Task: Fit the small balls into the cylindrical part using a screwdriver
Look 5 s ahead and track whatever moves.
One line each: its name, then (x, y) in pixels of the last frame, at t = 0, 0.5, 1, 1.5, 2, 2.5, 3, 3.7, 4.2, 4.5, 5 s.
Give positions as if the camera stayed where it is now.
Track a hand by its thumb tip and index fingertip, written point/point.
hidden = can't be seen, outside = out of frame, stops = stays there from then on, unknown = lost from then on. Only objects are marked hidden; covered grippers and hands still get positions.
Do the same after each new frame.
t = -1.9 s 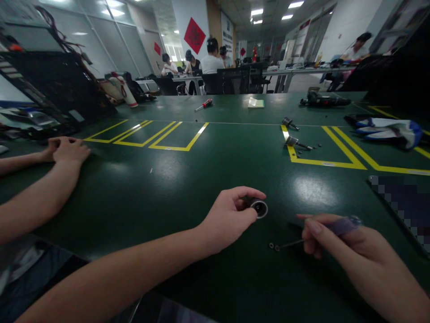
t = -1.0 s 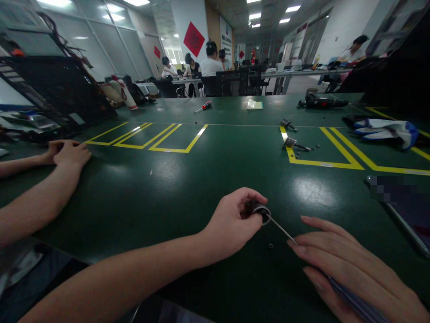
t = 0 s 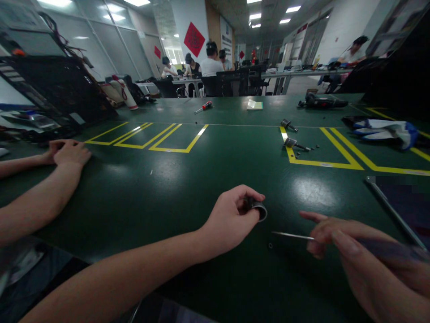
cylindrical metal housing: (257, 210) (257, 207) (259, 208) (265, 214) (262, 216) (261, 214) (237, 167) (219, 158) (220, 158) (227, 162) (225, 161)
purple-handled screwdriver: (349, 243) (314, 232) (342, 266) (317, 266) (314, 271) (309, 268) (294, 264) hidden hidden hidden (259, 160)
small metal ring: (270, 246) (271, 245) (267, 219) hidden hidden hidden hidden hidden hidden hidden hidden
left hand: (262, 214)/(266, 202) (259, 213)/(263, 194) (261, 214)/(263, 197) (266, 220)/(266, 207) (262, 218)/(263, 214) (261, 215)/(262, 210) (237, 167)/(236, 164) (220, 156)/(217, 155) (222, 156)/(219, 155) (232, 168)/(232, 153) (230, 169)/(229, 157)
right hand: (332, 240)/(316, 245) (306, 225)/(302, 240) (325, 273)/(309, 259) (303, 263)/(287, 249) (311, 272)/(291, 260) (304, 267)/(283, 254) (284, 261)/(263, 248) unknown

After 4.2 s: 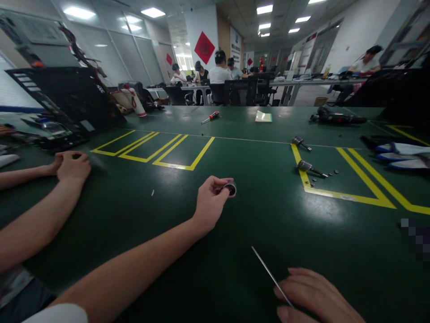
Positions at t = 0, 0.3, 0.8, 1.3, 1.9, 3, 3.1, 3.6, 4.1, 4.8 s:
cylindrical metal housing: (229, 189) (237, 193) (234, 191) (234, 196) (247, 208) (248, 212) (248, 212) (249, 218) (248, 216) (248, 213)
purple-handled screwdriver: hidden hidden (277, 205) (273, 216) (283, 236) (285, 231) (291, 226) stops
left hand: (231, 187)/(228, 185) (243, 202)/(242, 183) (240, 200)/(238, 186) (249, 204)/(241, 201) (257, 210)/(250, 210) (257, 213)/(250, 213) (257, 214)/(251, 213) (257, 219)/(252, 219) (252, 217)/(251, 217) (251, 216)/(251, 208)

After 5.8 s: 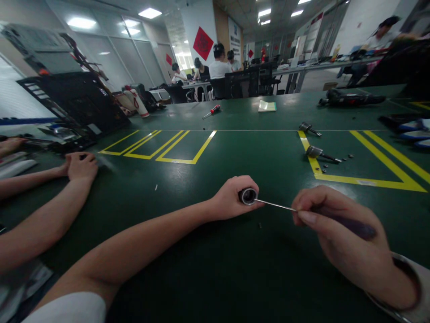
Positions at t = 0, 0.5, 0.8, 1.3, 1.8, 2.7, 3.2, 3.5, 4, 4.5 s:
cylindrical metal housing: (247, 196) (251, 203) (252, 204) (251, 205) (251, 207) (252, 208) (253, 209) (253, 208) (252, 205) (249, 194)
purple-handled screwdriver: (314, 215) (291, 232) (291, 228) (299, 214) (298, 203) (296, 202) (300, 209) (298, 205) (302, 206) (305, 203)
left hand: (264, 208)/(256, 200) (257, 211)/(255, 200) (256, 208)/(257, 203) (254, 210)/(255, 207) (253, 210)/(256, 209) (253, 211)/(256, 210) (253, 211)/(257, 209) (255, 210)/(255, 208) (254, 211)/(256, 202) (260, 208)/(256, 197)
right hand: (301, 211)/(298, 217) (284, 235)/(279, 241) (281, 226)/(278, 234) (282, 213)/(279, 220) (285, 200)/(284, 207) (287, 200)/(287, 207) (285, 208)/(284, 218) (288, 203)/(287, 210) (294, 207)/(293, 213) (297, 202)/(298, 206)

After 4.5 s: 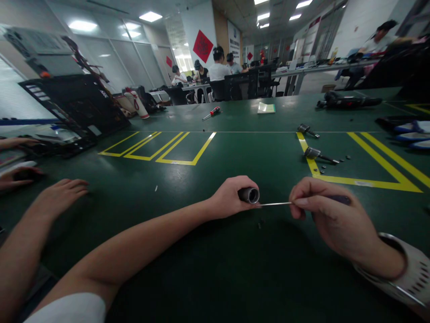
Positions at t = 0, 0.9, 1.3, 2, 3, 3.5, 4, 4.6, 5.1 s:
cylindrical metal housing: (249, 195) (253, 207) (253, 206) (254, 206) (253, 209) (250, 203) (244, 200) (244, 199) (246, 205)
purple-handled screwdriver: (304, 202) (296, 204) (297, 219) (298, 217) (298, 204) (302, 196) (268, 205) (266, 212) (267, 201)
left hand: (260, 208)/(256, 197) (255, 209)/(255, 208) (256, 209)/(255, 207) (255, 209)/(255, 207) (255, 209)/(255, 209) (253, 207)/(252, 203) (249, 207)/(248, 200) (248, 207)/(248, 199) (262, 225)/(250, 207)
right hand: (296, 201)/(297, 205) (285, 201)/(284, 210) (283, 219)/(280, 228) (283, 216)/(280, 225) (289, 204)/(289, 211) (291, 195)/(290, 197) (259, 219)/(258, 209) (268, 217)/(256, 218) (276, 209)/(262, 211)

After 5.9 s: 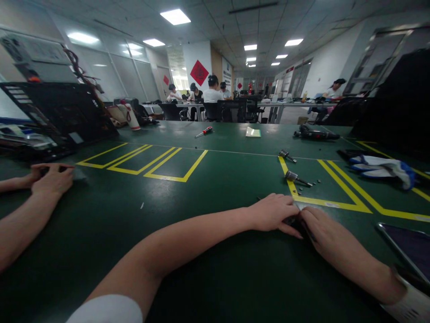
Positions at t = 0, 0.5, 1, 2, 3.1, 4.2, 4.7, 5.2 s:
cylindrical metal housing: (290, 220) (291, 215) (292, 210) (287, 216) (246, 222) (257, 263) (254, 266) (251, 255)
purple-handled screwdriver: (306, 225) (319, 217) (329, 209) (309, 219) hidden hidden hidden (337, 294)
left hand: (304, 240)/(294, 221) (316, 215)/(306, 197) (316, 199)/(315, 185) (284, 221)/(287, 213) (249, 233)/(254, 211) (265, 273)/(269, 249) (260, 268)/(269, 257) (257, 262)/(262, 244)
right hand: (309, 228)/(297, 227) (318, 217)/(311, 215) (319, 212)/(315, 206) (302, 219)/(299, 212) unknown

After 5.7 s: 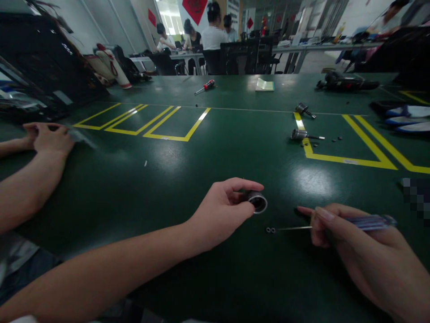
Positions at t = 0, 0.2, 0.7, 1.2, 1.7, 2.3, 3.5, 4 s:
cylindrical metal housing: (256, 202) (257, 202) (258, 203) (262, 209) (259, 212) (256, 198) (265, 214) (261, 211)
purple-handled screwdriver: (334, 225) (334, 233) (335, 271) (312, 275) (307, 278) (331, 231) (319, 269) (320, 271)
small metal ring: (273, 231) (274, 230) (272, 217) hidden hidden hidden hidden hidden
left hand: (259, 209)/(264, 190) (260, 209)/(265, 190) (262, 212)/(266, 191) (266, 220)/(270, 198) (263, 215)/(270, 201) (260, 206)/(262, 185) (267, 216)/(279, 204) (261, 210)/(273, 202)
right hand: (318, 212)/(315, 238) (313, 223)/(314, 243) (325, 281)/(312, 277) (306, 269)/(289, 267) (295, 273)/(280, 273) (310, 223)/(308, 243) (307, 262)/(292, 261) (308, 268)/(293, 268)

